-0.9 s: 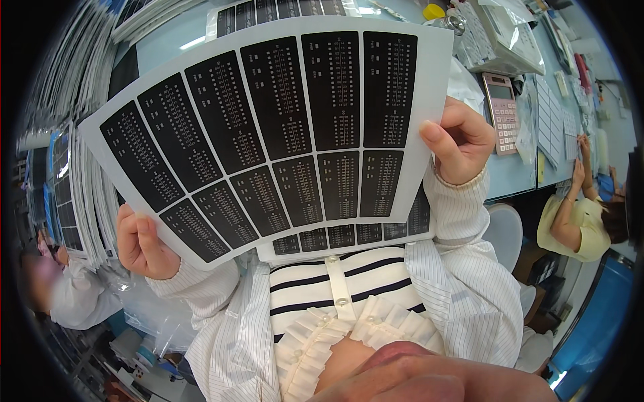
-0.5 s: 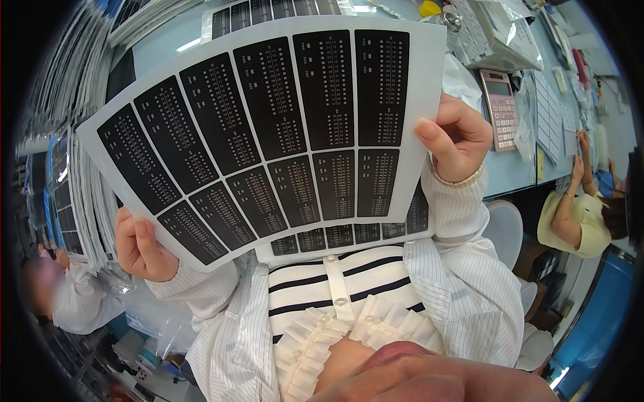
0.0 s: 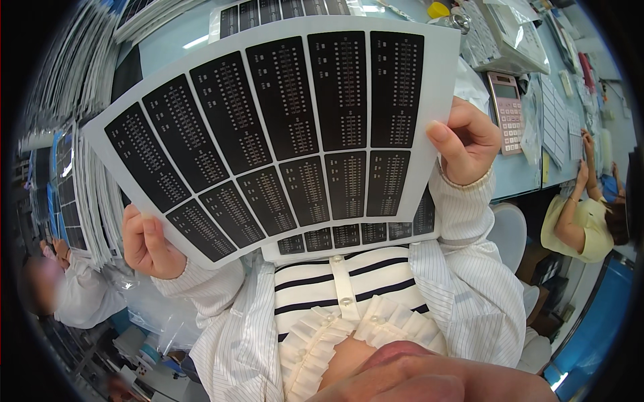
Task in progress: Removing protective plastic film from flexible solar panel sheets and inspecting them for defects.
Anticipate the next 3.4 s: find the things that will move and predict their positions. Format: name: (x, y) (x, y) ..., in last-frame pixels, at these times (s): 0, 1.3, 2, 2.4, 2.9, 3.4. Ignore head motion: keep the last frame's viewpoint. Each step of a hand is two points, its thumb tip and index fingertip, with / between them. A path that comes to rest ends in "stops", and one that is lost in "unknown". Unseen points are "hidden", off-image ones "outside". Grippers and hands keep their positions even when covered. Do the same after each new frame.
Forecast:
white sheet with twelve black panels: (283, 161) (284, 160) (285, 157) (286, 157) (291, 151) (309, 147)
left hand: (149, 215)/(162, 215) (150, 215)/(164, 218) (150, 212)/(164, 214) (149, 212)/(164, 214) (164, 201)/(175, 206) (206, 168)/(207, 178)
right hand: (429, 129)/(435, 130) (428, 128)/(432, 128) (429, 127)/(434, 127) (429, 126)/(434, 126) (430, 121)/(433, 123) (403, 110)/(402, 109)

